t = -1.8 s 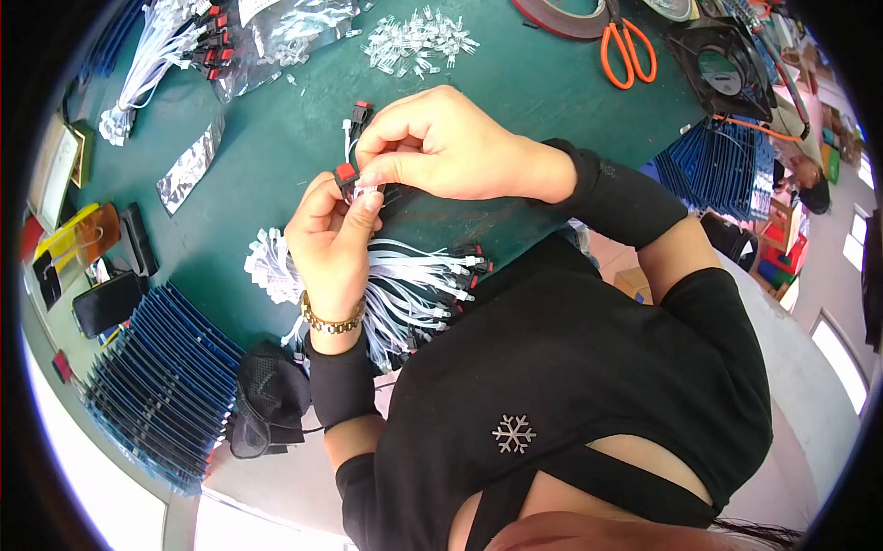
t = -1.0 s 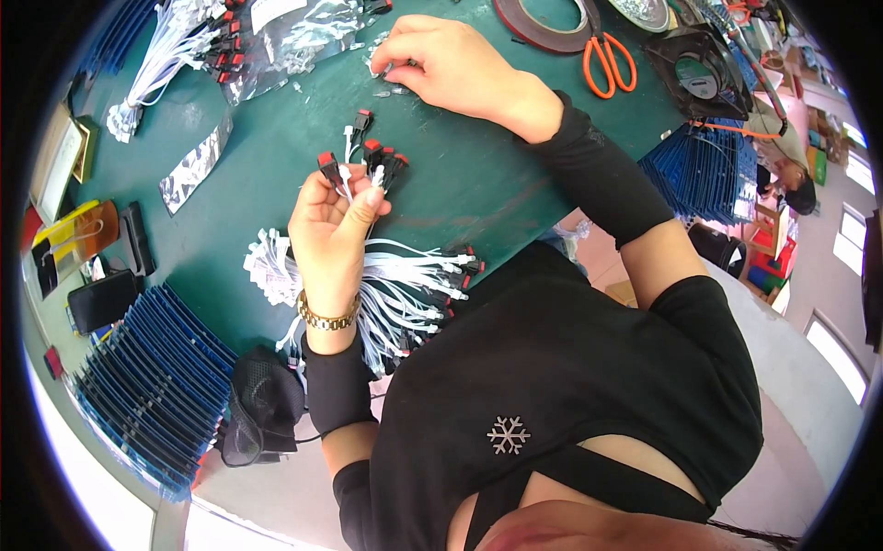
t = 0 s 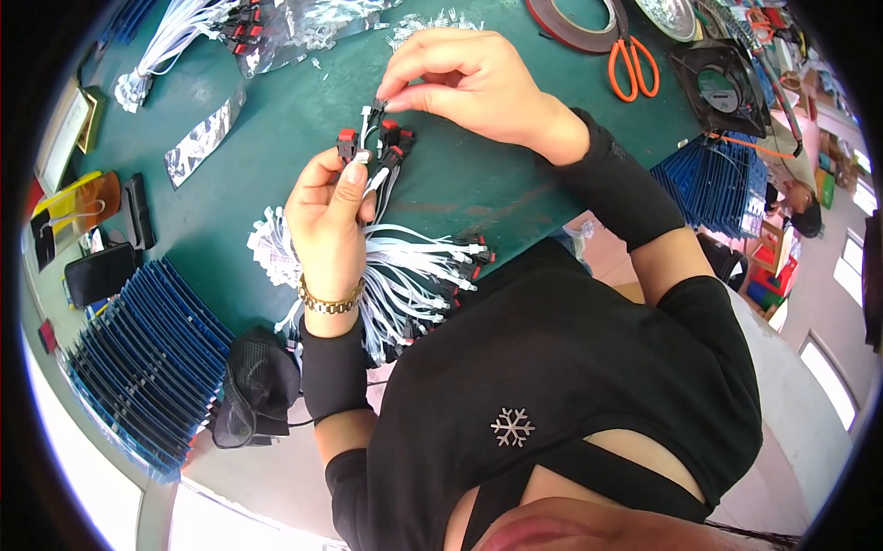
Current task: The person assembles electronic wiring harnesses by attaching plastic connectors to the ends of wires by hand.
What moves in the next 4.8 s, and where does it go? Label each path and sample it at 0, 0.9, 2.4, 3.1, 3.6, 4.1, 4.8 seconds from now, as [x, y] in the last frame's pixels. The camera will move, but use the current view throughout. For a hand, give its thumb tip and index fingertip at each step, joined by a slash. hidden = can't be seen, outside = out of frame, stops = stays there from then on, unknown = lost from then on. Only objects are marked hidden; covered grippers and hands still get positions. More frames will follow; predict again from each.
white wire with red push-button switch: [346, 149] [342, 148] [345, 156] [346, 157] [345, 162] [336, 153] [365, 167]
left hand: [355, 163]/[358, 151] [345, 167]/[357, 151] [349, 173]/[354, 156] [351, 176]/[355, 157] [353, 176]/[351, 163] [344, 170]/[336, 159] [369, 175]/[366, 168]
right hand: [403, 95]/[389, 92] [370, 141]/[357, 125] [373, 139]/[337, 73] [371, 144]/[325, 78] [368, 144]/[322, 124] [375, 137]/[361, 133] [379, 159]/[363, 153]

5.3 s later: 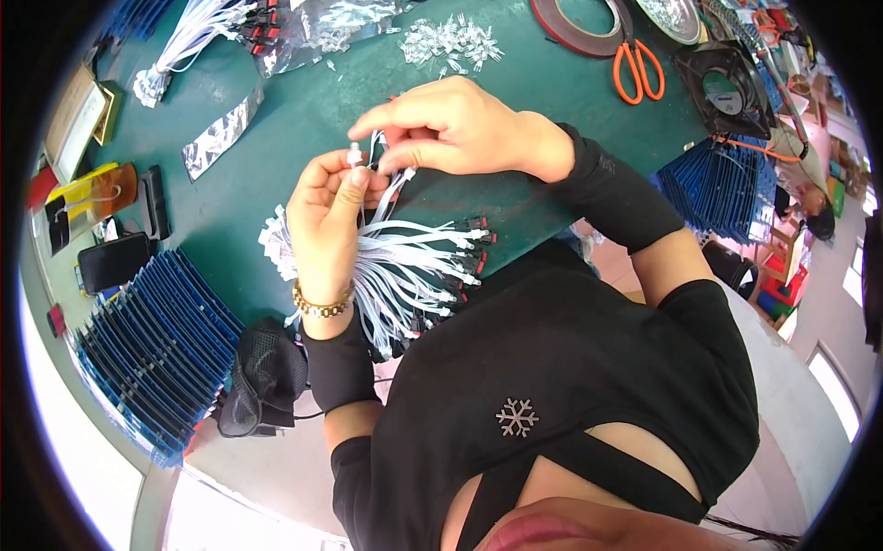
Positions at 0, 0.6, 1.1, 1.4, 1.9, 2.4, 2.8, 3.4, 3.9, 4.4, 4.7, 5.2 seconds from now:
white wire with red push-button switch: [375, 145] [377, 140] [382, 134] [395, 146] [376, 142] stops
small bunch of white wires with red switches: [395, 182] [395, 182] [395, 182] [395, 182] [424, 182] [428, 199] [437, 194] [414, 181] [408, 188] [399, 193] stops
left hand: [355, 168]/[356, 158] [366, 176]/[363, 172] [429, 216]/[433, 201] [435, 212]/[424, 215] [414, 198]/[396, 186] [422, 204]/[408, 179] [423, 204]/[413, 178] [403, 191]/[397, 177] [400, 197]/[389, 184] stops
right hand: [393, 164]/[356, 144] [382, 136]/[359, 64] [434, 119]/[421, 105] [417, 129]/[410, 122] [450, 185]/[416, 164] [450, 174]/[389, 154] [407, 90]/[397, 73] [403, 132]/[384, 129] [390, 169]/[386, 167] [386, 178]/[387, 171] stops

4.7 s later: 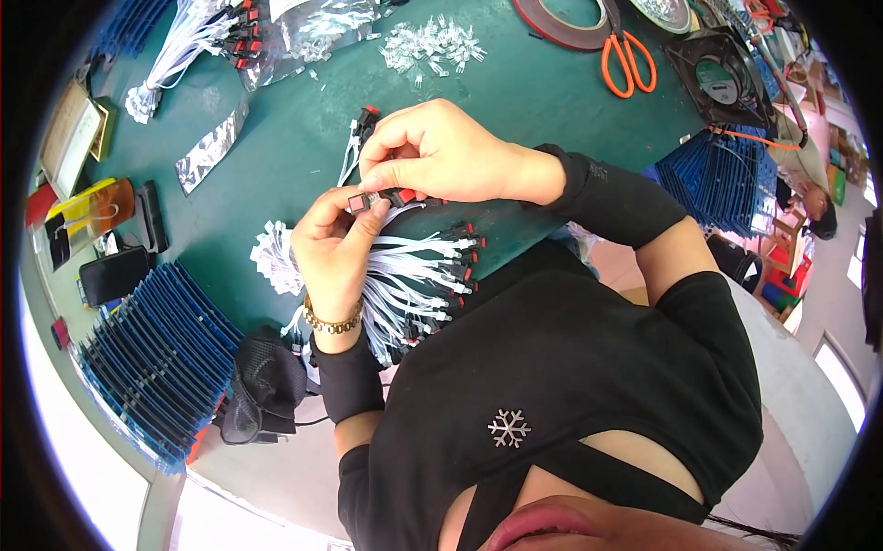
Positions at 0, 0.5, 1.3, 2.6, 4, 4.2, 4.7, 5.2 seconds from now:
left hand: [383, 208]/[371, 191] [383, 209]/[371, 192] [388, 207]/[382, 195] [399, 202]/[387, 199] [402, 210]/[389, 204] stops
right hand: [371, 183]/[373, 180] [373, 180]/[374, 182] [379, 189]/[381, 181] [384, 175]/[377, 169] [390, 196]/[389, 190] stops

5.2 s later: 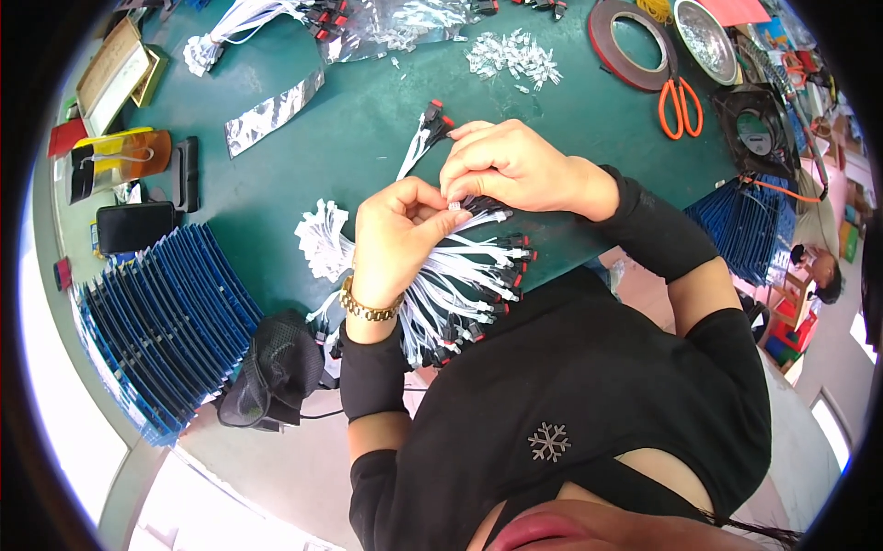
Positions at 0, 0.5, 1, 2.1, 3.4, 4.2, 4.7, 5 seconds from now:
white wire with red push-button switch: [426, 141] [426, 141] [426, 141] [426, 141] [426, 141] [437, 151] [464, 156] [463, 183]
white wire with red push-button switch: [425, 125] [425, 125] [425, 125] [425, 125] [425, 125] [398, 152] [416, 151] [420, 161]
small bunch of white wires with red switches: [466, 208] [469, 210] [466, 218] [465, 202] [476, 225] hidden hidden hidden
left hand: [461, 214]/[446, 209] [460, 216]/[448, 209] [450, 211]/[444, 202] [450, 201]/[445, 194] [420, 152]/[411, 135] [433, 162]/[421, 149] [441, 174]/[431, 160] [438, 176]/[439, 173]
right hand: [456, 191]/[454, 190] [452, 196]/[451, 193] [452, 211]/[449, 202] [453, 174]/[446, 170] [488, 217]/[487, 210] [512, 88]/[515, 79] [470, 137]/[457, 133] [461, 162]/[448, 156]

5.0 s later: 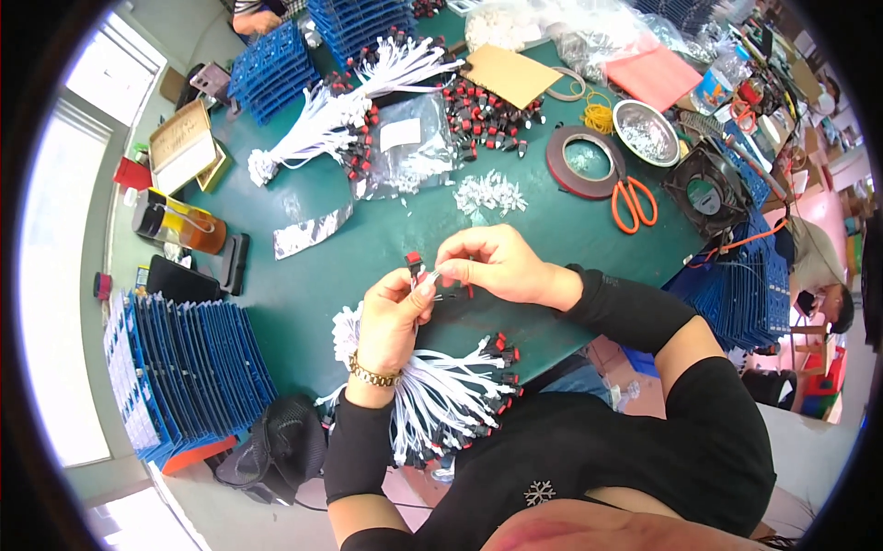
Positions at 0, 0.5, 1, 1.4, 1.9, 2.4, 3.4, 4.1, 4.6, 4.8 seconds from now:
white wire with red push-button switch: [450, 289] [450, 283] [456, 290] [456, 289] [461, 300] [460, 301] [459, 291] [483, 324] stops
white wire with red push-button switch: [417, 271] [411, 257] [413, 263] [415, 267] [416, 274] [416, 270] [411, 268] [438, 281] [453, 290] [449, 279]
left hand: [430, 283]/[431, 282] [428, 270]/[430, 265] [432, 278]/[432, 269] [431, 281]/[432, 271] [432, 287]/[433, 275] [434, 283]/[435, 282] [428, 276]/[432, 266] [431, 286]/[445, 283] [446, 294]/[446, 281] [442, 284]/[446, 279]
right hand: [445, 270]/[438, 267] [447, 246]/[441, 245] [441, 262]/[436, 262] [441, 266]/[438, 265] [442, 273]/[441, 269] [442, 272]/[441, 272] [471, 153]/[467, 147] [482, 163]/[479, 156] [486, 148]/[480, 134] [460, 158]/[454, 150]

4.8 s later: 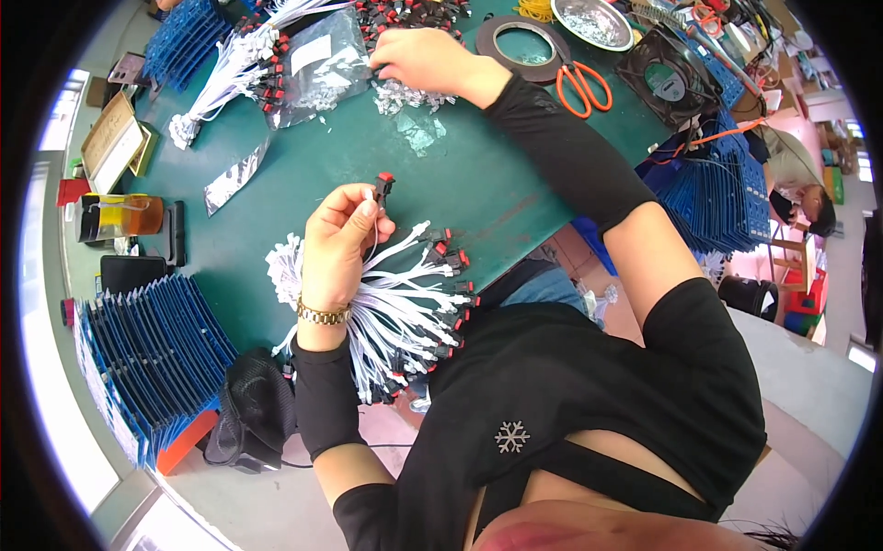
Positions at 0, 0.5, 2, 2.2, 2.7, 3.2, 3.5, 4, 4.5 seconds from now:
white wire with red push-button switch: [379, 194] [392, 197] [382, 199] [383, 200] [387, 203] [390, 216] [380, 206] [372, 201] [356, 194]
left hand: [373, 201]/[377, 195] [379, 202]/[379, 194] [378, 206]/[373, 199] [378, 208]/[372, 200] [381, 207]/[377, 202] [387, 213]/[389, 209] [379, 206]/[382, 201] [370, 201]/[370, 196] [355, 214]/[347, 209]
right hand: [382, 70]/[374, 63] [393, 72]/[378, 68] [383, 175]/[375, 173] [384, 178]/[379, 175] [389, 186]/[382, 178] [387, 194]/[382, 188] [383, 182]/[373, 186] [383, 193]/[364, 191] [377, 174]/[364, 169]

